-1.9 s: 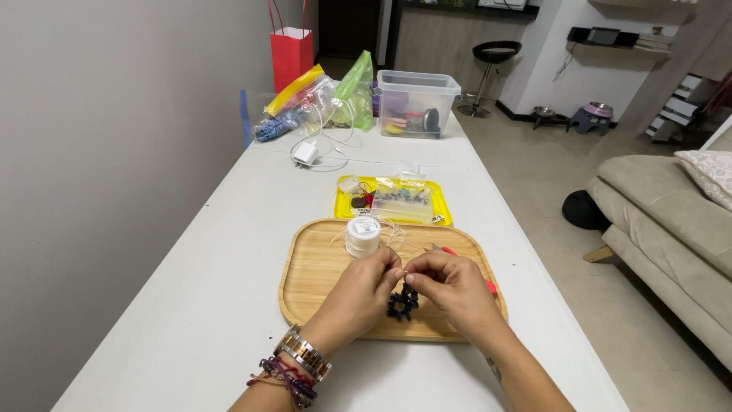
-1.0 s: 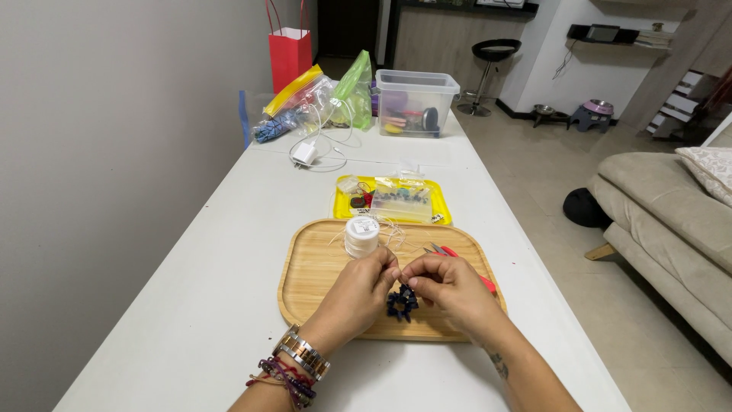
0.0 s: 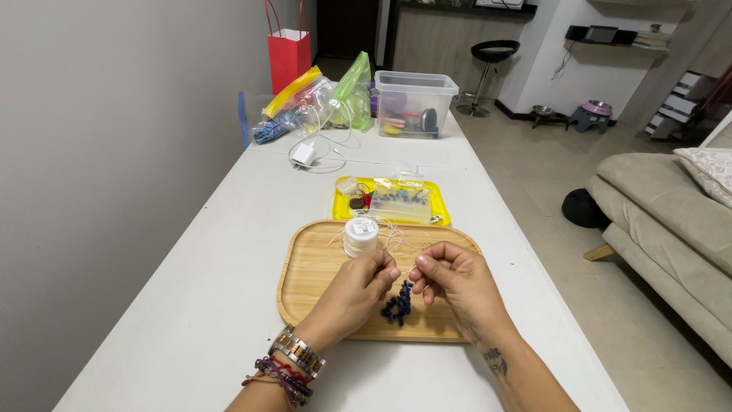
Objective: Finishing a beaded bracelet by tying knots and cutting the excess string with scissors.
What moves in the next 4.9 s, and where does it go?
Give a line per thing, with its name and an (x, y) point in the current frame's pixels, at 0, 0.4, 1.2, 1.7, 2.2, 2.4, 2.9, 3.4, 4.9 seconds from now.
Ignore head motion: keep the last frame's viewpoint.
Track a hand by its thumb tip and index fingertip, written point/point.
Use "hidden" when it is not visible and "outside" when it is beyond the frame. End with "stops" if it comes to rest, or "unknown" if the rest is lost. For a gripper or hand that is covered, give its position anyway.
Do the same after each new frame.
dark blue beaded bracelet: (397, 304) (412, 264) (409, 301) (408, 292) (407, 294) (408, 289) (406, 284) (412, 278) (413, 303)
left hand: (398, 269)/(390, 284) (362, 235)/(360, 239) (404, 281)/(387, 297) (396, 276)/(379, 295) (400, 274)/(397, 292) (406, 280)/(408, 287) (404, 265)/(408, 278) (409, 290)/(407, 294) (421, 279)/(420, 285)
right hand: (417, 260)/(420, 263) (446, 239)/(446, 244) (421, 276)/(403, 271) (422, 273)/(414, 256) (416, 288)/(412, 270) (422, 281)/(406, 268) (425, 283)/(417, 256) (416, 274)/(417, 262) (419, 256)/(416, 265)

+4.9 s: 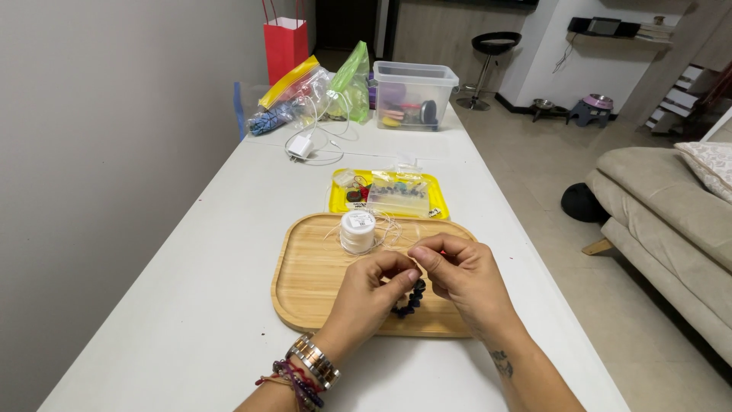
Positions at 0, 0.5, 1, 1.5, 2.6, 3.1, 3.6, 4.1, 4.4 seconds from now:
dark blue beaded bracelet: (409, 298) (397, 291) (391, 284) (396, 294) (404, 299) stops
left hand: (418, 273)/(416, 280) (399, 258)/(398, 267) (386, 248)/(386, 256) (398, 259)/(412, 251) (403, 267)/(401, 274) (400, 264)/(395, 270) (405, 265)/(398, 278) (403, 262)/(401, 274) (398, 260)/(397, 270)
right hand: (416, 250)/(413, 259) (420, 271)/(421, 275) (422, 245)/(417, 253) (407, 262)/(402, 262) (410, 260)/(414, 265) (415, 276)/(408, 277) (404, 265)/(406, 267) (416, 279)/(409, 258) (417, 270)/(414, 255)

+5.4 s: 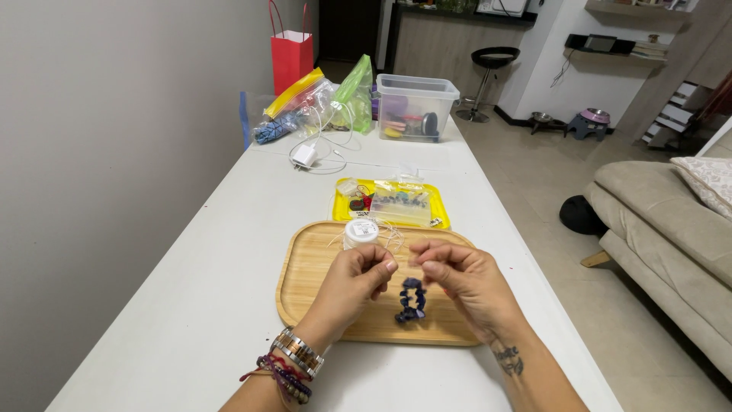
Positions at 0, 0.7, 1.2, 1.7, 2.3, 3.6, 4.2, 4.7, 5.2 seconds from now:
dark blue beaded bracelet: (412, 301) (403, 295) (400, 297) (397, 298) (396, 302) (404, 304) (395, 298) stops
left hand: (396, 264)/(391, 272) (394, 286)/(391, 289) (396, 284)/(381, 294) (391, 280)/(381, 288) (390, 265)/(379, 280) (402, 274)/(402, 286) (390, 267)/(388, 277) (393, 266)/(388, 275) (401, 271)/(400, 278)
right hand: (421, 268)/(419, 261) (421, 285)/(415, 284) (420, 285)/(411, 284) (414, 294)/(414, 295) (402, 295)/(396, 273) (410, 267)/(409, 265) (399, 275)/(394, 269) (403, 287)/(397, 280) (411, 299)/(401, 292)

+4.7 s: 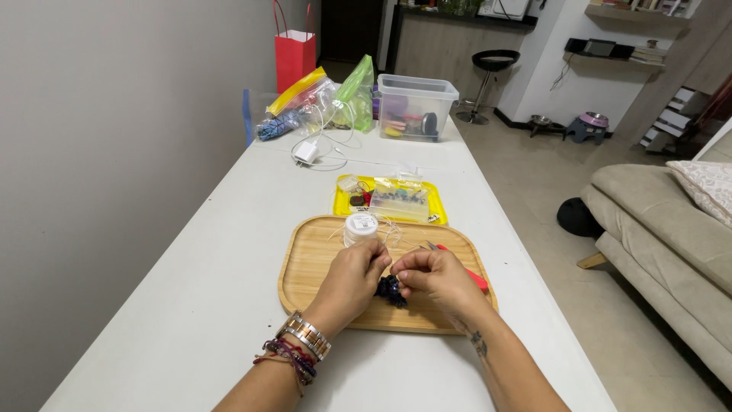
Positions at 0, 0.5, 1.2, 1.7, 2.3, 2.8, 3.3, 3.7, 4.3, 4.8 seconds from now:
dark blue beaded bracelet: (391, 290) (393, 292) (391, 299) (390, 300) (393, 297) (402, 280) (397, 285) (400, 292) (400, 288) (396, 293)
left hand: (390, 257)/(385, 266) (398, 262)/(396, 269) (399, 265)/(396, 272) (395, 262)/(391, 274) (395, 260)/(391, 273) (365, 231)/(366, 238) (391, 267)/(389, 267) (405, 278)/(392, 288) (395, 281)/(388, 285) (393, 276)/(387, 285)
right hand: (400, 278)/(394, 272) (407, 289)/(397, 282) (406, 281)/(400, 275) (402, 282)/(410, 263) (406, 263)/(405, 259) (426, 248)/(423, 243) (416, 273)/(405, 270) (412, 277)/(405, 280) (420, 277)/(409, 262) (407, 280)/(402, 285)

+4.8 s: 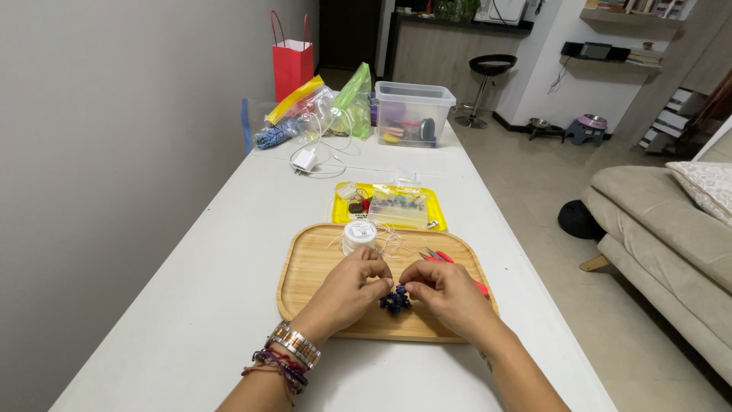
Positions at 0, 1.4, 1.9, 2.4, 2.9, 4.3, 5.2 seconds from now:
dark blue beaded bracelet: (396, 300) (389, 302) (392, 306) (395, 310) (396, 314) (413, 286) (416, 293)
red thread scissors: (462, 274) (444, 271) (441, 298) (446, 299) (447, 299) (448, 276) (447, 280)
left hand: (392, 283)/(386, 291) (401, 283)/(408, 255) (406, 287)/(419, 252) (406, 292)/(422, 258) (410, 299)/(426, 262) (396, 287)/(383, 218) (361, 273)/(364, 229)
right hand: (407, 287)/(401, 291) (446, 279)/(450, 275) (423, 283)/(415, 298) (429, 283)/(414, 296) (428, 280)/(416, 296) (414, 281)/(419, 271) (412, 279)/(414, 274)

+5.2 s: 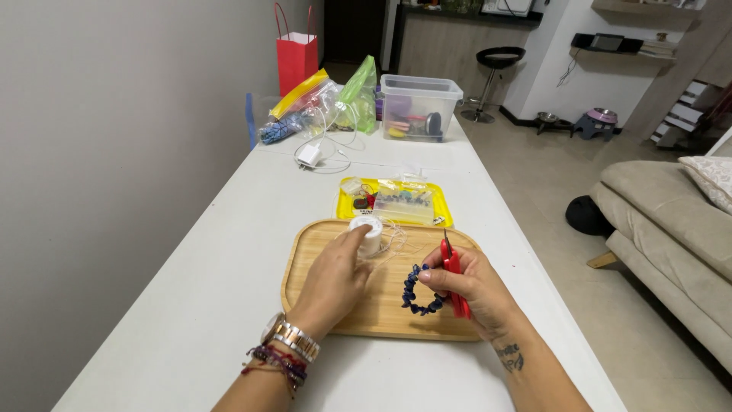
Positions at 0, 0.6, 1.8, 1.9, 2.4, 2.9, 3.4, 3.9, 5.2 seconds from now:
dark blue beaded bracelet: (422, 291) (406, 279) (393, 279) (393, 278) (405, 279) (408, 277) (412, 292) (399, 300) (390, 294)
red thread scissors: (455, 278) (460, 270) (464, 253) (461, 261) (452, 266) (457, 264) (455, 264) (452, 266) (431, 293)
left hand: (366, 269)/(369, 225) (397, 250)/(402, 269) (400, 264)/(396, 253) (399, 266)/(399, 255) (408, 272)/(416, 251) (409, 275)/(423, 252) (425, 281)/(422, 275) (406, 277)/(409, 281) (401, 269)/(403, 274)
right hand: (418, 277)/(420, 271) (427, 265)/(429, 251) (434, 255)/(444, 261) (430, 263)/(440, 257) (418, 270)/(417, 261) (420, 270)/(435, 255) (422, 269)/(434, 243) (419, 271)/(434, 248) (414, 281)/(419, 296)

